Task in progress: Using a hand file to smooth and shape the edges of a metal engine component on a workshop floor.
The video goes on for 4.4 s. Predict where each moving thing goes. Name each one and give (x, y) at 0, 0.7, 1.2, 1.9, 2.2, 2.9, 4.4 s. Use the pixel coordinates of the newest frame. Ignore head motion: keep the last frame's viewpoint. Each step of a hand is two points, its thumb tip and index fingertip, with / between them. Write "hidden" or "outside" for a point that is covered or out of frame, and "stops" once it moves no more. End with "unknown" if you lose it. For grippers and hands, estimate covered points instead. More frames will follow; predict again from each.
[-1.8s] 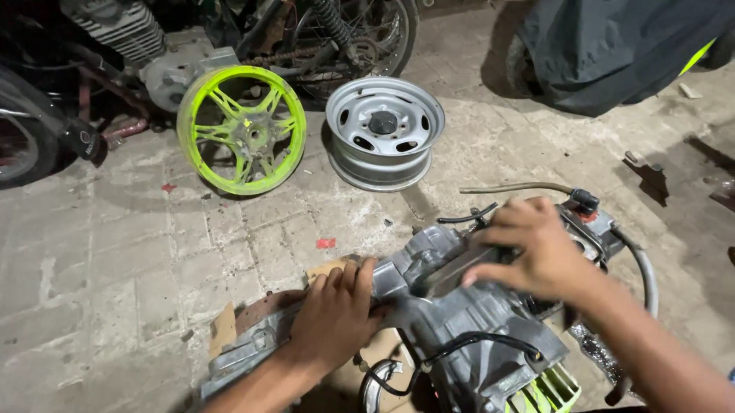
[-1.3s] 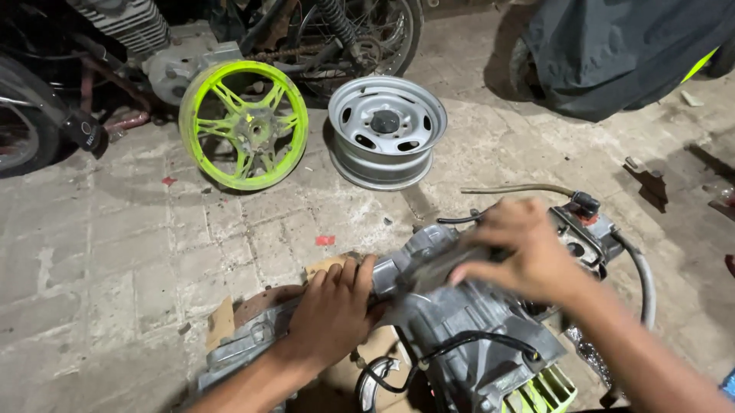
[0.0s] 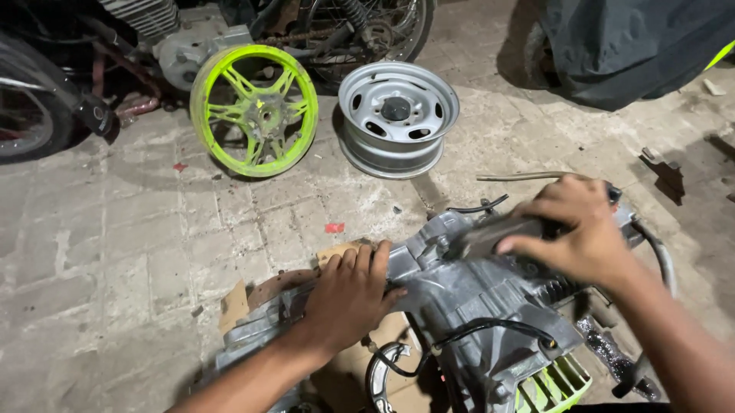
wooden-handled wire brush: (519, 233) (462, 279) (503, 282) (501, 261) (500, 254) (500, 256) (457, 292)
silver scooter engine with green fan: (471, 293) (463, 301) (462, 303) (455, 297) (447, 280) (444, 277) (468, 315)
left hand: (406, 288)/(381, 240) (405, 292)/(384, 242) (408, 296)/(385, 244) (361, 327)/(364, 267) (327, 337)/(311, 279) (326, 334)/(312, 281) (355, 332)/(351, 286)
right hand: (503, 258)/(511, 218) (460, 301)/(463, 247) (491, 309)/(498, 254) (488, 280)/(508, 241) (487, 273)/(507, 238) (485, 263)/(501, 242) (463, 273)/(456, 260)

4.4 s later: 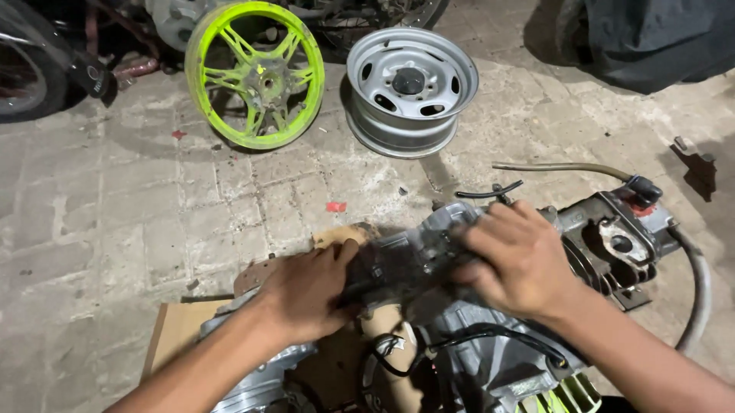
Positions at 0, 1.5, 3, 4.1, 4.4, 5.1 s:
wooden-handled wire brush: (457, 275) (444, 265) (450, 270) (450, 271) (491, 286) (472, 279)
left hand: (345, 308)/(344, 260) (316, 295)/(343, 257) (346, 284)/(352, 250) (347, 293)/(357, 238) (354, 296)/(348, 263) (359, 290)/(352, 250)
right hand: (465, 255)/(458, 242) (440, 284)/(425, 234) (457, 289)/(445, 238) (466, 285)/(441, 241) (523, 309)/(485, 262) (505, 309)/(462, 263)

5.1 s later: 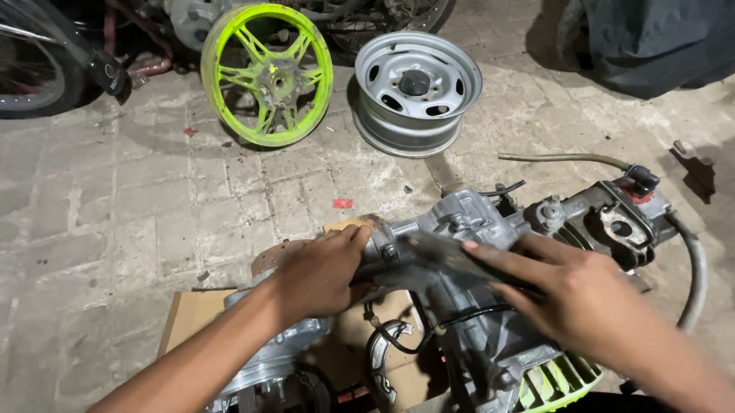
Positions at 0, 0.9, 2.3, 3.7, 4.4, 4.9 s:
wooden-handled wire brush: (477, 259) (439, 239) (540, 220) (521, 226) (513, 224) (484, 196)
left hand: (368, 273)/(363, 236) (375, 279)/(356, 245) (364, 284)/(357, 252) stops
right hand: (508, 287)/(468, 243) (456, 256)/(428, 220) (553, 245)/(533, 206) (531, 250)/(526, 199) (518, 262)/(515, 196) (486, 220)/(489, 169)

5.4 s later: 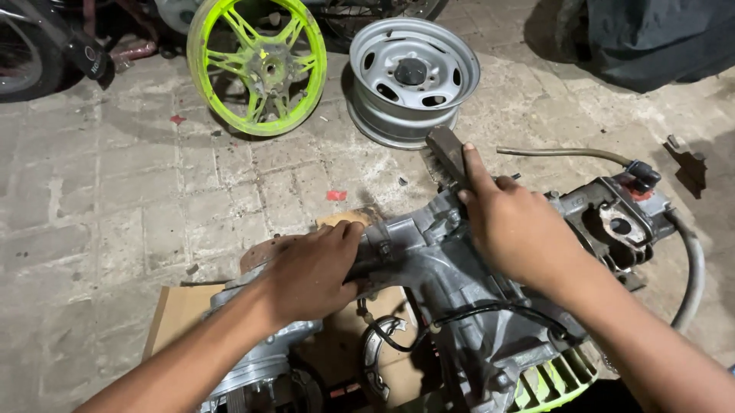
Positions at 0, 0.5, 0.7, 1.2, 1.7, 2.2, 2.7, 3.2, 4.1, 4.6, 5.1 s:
wooden-handled wire brush: (464, 174) (491, 209) (476, 180) (563, 211) (521, 209) (501, 244) (555, 219) (592, 190) (490, 242) (486, 256) (503, 251)
left hand: (353, 274)/(345, 249) (342, 275)/(345, 251) (351, 272)/(349, 248) (352, 276)/(349, 250) (359, 280)/(351, 245) (356, 276)/(347, 247) (361, 281)/(355, 235) (360, 283)/(351, 245) stops
right hand: (468, 199)/(476, 144) (492, 231)/(501, 181) (479, 200)/(485, 155) (574, 237)/(577, 190) (494, 228)/(551, 196) (481, 267)/(509, 231) (535, 235)/(571, 193) (573, 201)/(613, 170) (477, 257)/(489, 216) (467, 278)/(492, 238) (487, 279)/(502, 231)

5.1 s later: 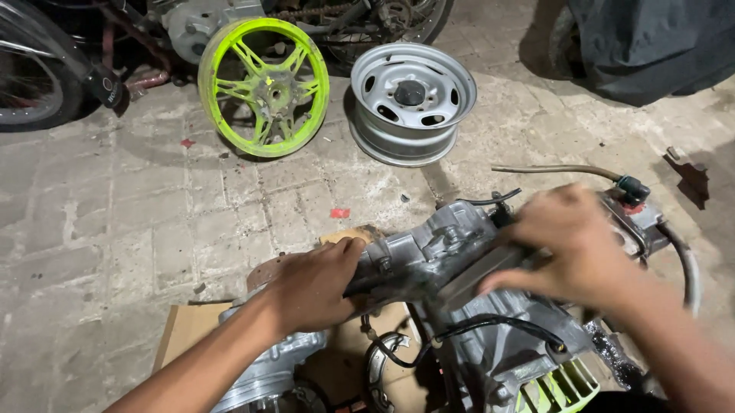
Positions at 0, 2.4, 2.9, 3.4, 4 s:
left hand: (346, 292)/(350, 259) (362, 292)/(353, 254) (361, 293)/(353, 252) (362, 294)/(354, 246) (354, 296)/(352, 266)

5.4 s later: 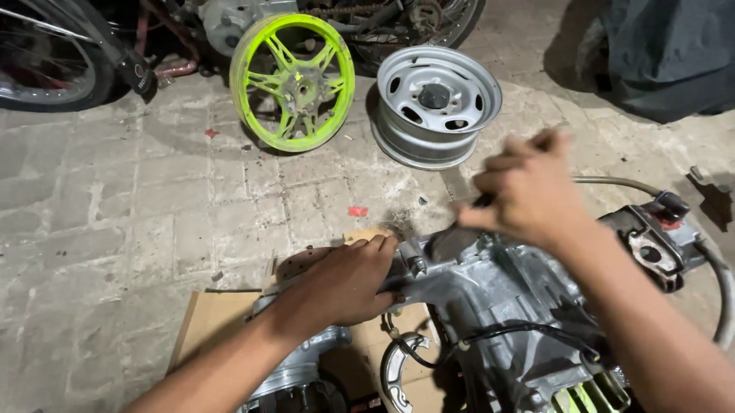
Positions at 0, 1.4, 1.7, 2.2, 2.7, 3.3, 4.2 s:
wooden-handled wire brush: (477, 220) (474, 221) (498, 197) (528, 177) (511, 212) (468, 258) (452, 245)
left hand: (393, 293)/(386, 260) (395, 295)/(388, 255) (391, 293)/(387, 261) (382, 293)/(395, 242) (397, 299)/(384, 266) (399, 289)/(401, 248) (357, 274)/(393, 250)
right hand: (445, 206)/(498, 200) (446, 210)/(483, 204) (470, 198)/(509, 182) (512, 143)/(561, 178) (541, 252)/(535, 192) (475, 288)/(470, 237) (448, 244)/(464, 217)

